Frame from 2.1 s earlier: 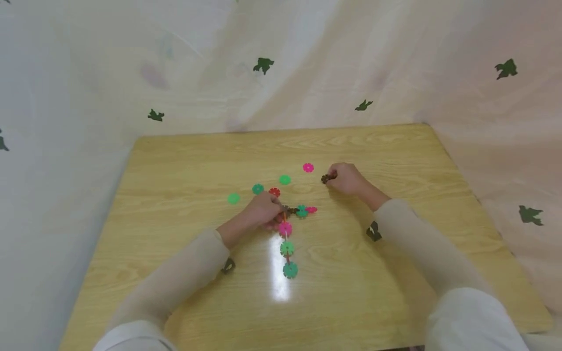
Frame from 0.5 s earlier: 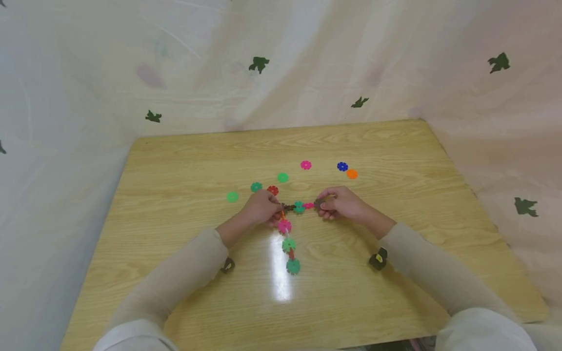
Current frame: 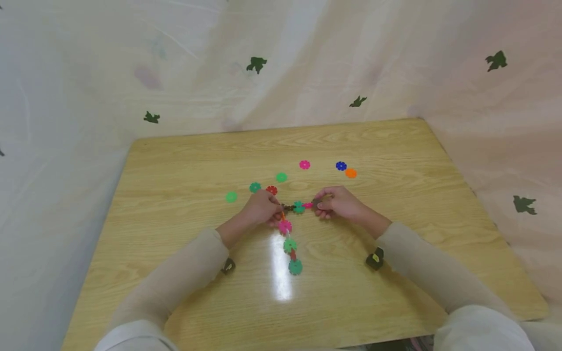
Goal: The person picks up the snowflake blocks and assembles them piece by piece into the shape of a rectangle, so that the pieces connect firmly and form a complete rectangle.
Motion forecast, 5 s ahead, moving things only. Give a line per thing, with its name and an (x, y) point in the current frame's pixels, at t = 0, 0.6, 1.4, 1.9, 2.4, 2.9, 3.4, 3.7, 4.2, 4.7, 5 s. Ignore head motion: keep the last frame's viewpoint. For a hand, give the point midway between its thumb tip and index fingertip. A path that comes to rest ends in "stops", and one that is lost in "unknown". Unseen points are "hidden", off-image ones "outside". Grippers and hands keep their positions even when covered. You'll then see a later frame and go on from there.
multicolored snowflake block assembly: (288, 229) (290, 230) (300, 259) (300, 254) (303, 251) stops
brown snowflake block: (316, 204) (312, 200) (282, 221) (279, 218) (280, 216) stops
orange snowflake block: (351, 173) (351, 173) (351, 173) (349, 171) (338, 187) (299, 211) (292, 214) stops
left hand: (282, 211) (282, 214) (284, 223) (279, 220) (279, 219) stops
right hand: (317, 204) (314, 201) (284, 214) (349, 172) (337, 190) (303, 211) (296, 216) stops

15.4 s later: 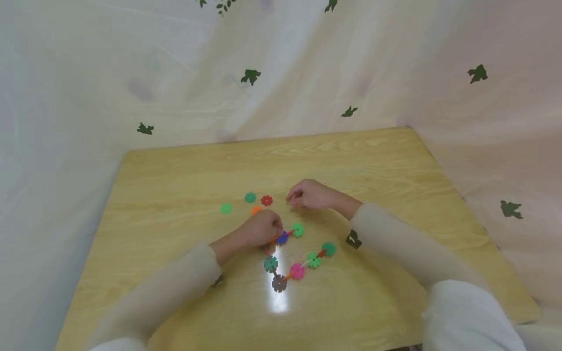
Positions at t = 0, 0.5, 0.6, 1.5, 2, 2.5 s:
multicolored snowflake block assembly: (295, 269) (282, 271) (280, 270) stops
blue snowflake block: (282, 238) (267, 239) (265, 237) hidden hidden hidden
pink snowflake block: (289, 233) (274, 234) (273, 233) (272, 230) hidden hidden
light green snowflake block: (298, 229) (282, 230) (281, 228) stops
red snowflake block: (267, 200) (270, 199) (278, 200) (290, 222) stops
left hand: (282, 235) (269, 236) (267, 233) (274, 234) stops
right hand: (290, 204) (271, 204) (278, 206) (290, 225) stops

